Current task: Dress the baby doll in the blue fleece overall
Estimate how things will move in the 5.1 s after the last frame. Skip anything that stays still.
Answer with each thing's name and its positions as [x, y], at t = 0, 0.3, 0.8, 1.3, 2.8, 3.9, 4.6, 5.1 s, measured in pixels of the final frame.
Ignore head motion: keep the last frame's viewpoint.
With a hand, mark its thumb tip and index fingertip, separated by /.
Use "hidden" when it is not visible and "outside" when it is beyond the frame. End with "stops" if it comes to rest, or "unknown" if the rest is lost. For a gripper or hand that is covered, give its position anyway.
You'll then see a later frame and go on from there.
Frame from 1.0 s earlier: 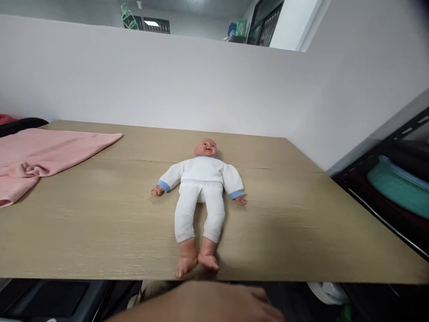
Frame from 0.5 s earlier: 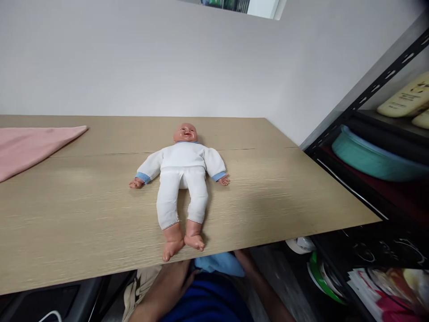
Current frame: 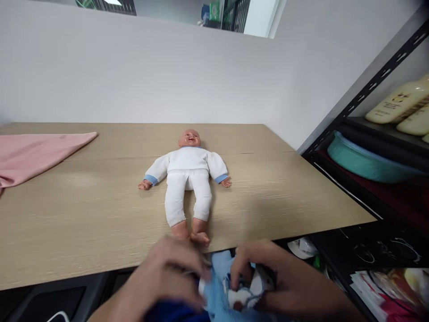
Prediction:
blue fleece overall: [229, 295] [217, 244] [197, 209] [196, 207] [185, 234] [187, 243] [189, 217] [190, 213]
left hand: outside/[205, 260] [212, 234]/[215, 209] [177, 190]/[182, 169] [179, 196]/[177, 183] [171, 238]/[173, 238] [166, 238]/[167, 215] [166, 219]/[173, 206] [158, 211]/[165, 203]
right hand: [237, 312]/[231, 291] [214, 218]/[208, 192] [216, 172]/[215, 174] [200, 214]/[201, 194] [174, 239]/[176, 220] [191, 246]/[182, 231] [183, 218]/[180, 211] [202, 208]/[199, 200]

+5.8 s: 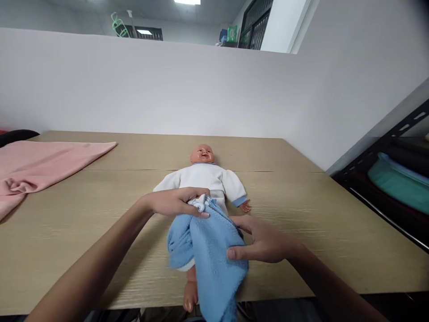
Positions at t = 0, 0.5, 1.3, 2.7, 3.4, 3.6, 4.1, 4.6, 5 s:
blue fleece overall: [209, 243] [213, 256] [207, 240] [228, 272] [226, 270] [225, 260] [225, 249] [219, 238] [213, 228]
left hand: [212, 220]/[205, 215] [213, 234]/[216, 231] [208, 225]/[221, 224] [213, 270]/[218, 249] [218, 268]/[222, 243] [217, 262]/[225, 238] [217, 249]/[224, 244] [218, 248]/[215, 225] [191, 215]/[191, 210]
right hand: [228, 255]/[214, 233] [237, 290]/[239, 278] [221, 255]/[217, 252] [238, 292]/[236, 266] [234, 284]/[230, 259] [233, 275]/[236, 253] [246, 253]/[246, 251] [243, 221]/[244, 230] [226, 205]/[230, 208]

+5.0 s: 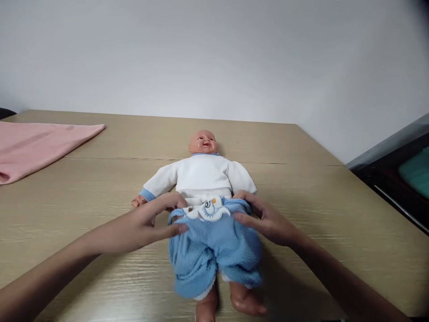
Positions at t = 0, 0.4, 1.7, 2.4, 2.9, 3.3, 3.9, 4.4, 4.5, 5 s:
baby doll in white top: [204, 190] [204, 190] [208, 181] [206, 178] [205, 178] [208, 182] [206, 185] [200, 180] [200, 180] [207, 182]
blue fleece overall: [214, 241] [208, 234] [213, 208] [206, 202] [206, 202] [211, 209] [207, 210] [202, 202] [201, 201] [200, 198]
left hand: [187, 225]/[187, 215] [183, 215]/[179, 209] [183, 181]/[189, 167] [182, 173]/[190, 170] [178, 183]/[186, 176] [182, 183]/[189, 177] [179, 178]/[187, 175] [170, 164]/[172, 171] [170, 165]/[173, 170] [172, 170]/[176, 174]
right hand: [232, 212]/[236, 213] [221, 199]/[227, 204] [235, 177]/[224, 179] [225, 168]/[223, 173] [236, 182]/[228, 179] [236, 179]/[229, 176] [223, 168]/[220, 167] [229, 167]/[233, 160] [216, 158]/[216, 152] [173, 173]/[164, 170]

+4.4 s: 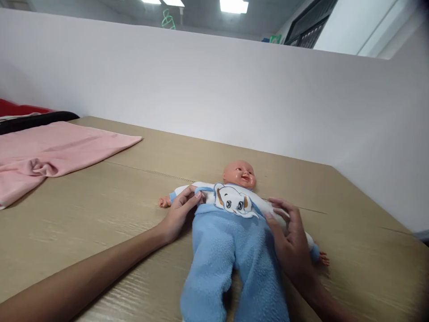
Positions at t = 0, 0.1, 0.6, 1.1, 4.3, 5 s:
baby doll in white top: [233, 219] [233, 219] [233, 218] [238, 218] [239, 223] [240, 224]
blue fleece overall: [234, 249] [234, 247] [233, 243] [235, 240] [245, 253] [248, 251]
left hand: [203, 193]/[202, 200] [203, 194]/[203, 199] [204, 200]/[205, 204] [201, 215]/[205, 212] [232, 190]/[234, 193] [212, 212]/[209, 198]
right hand: [268, 210]/[270, 200] [255, 197]/[254, 189] [199, 199]/[189, 194] [214, 180]/[204, 172] [227, 183]/[231, 195] [252, 198]/[260, 209]

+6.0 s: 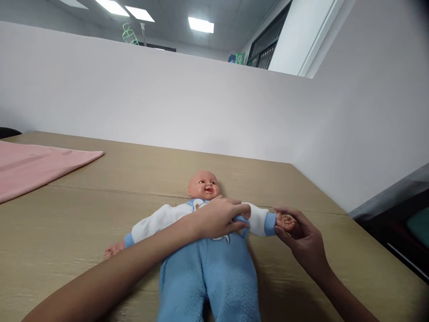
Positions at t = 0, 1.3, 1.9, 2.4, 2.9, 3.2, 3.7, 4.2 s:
baby doll in white top: [207, 238] [208, 238] [206, 238] [200, 238] stops
blue fleece overall: [208, 271] [215, 274] [211, 276] [201, 276] stops
left hand: [250, 229]/[248, 222] [243, 213]/[238, 211] [232, 204]/[232, 203] [226, 199]/[227, 200] [218, 199]/[220, 198] [219, 202]/[215, 202] [163, 197]/[163, 199] [163, 196]/[164, 196]

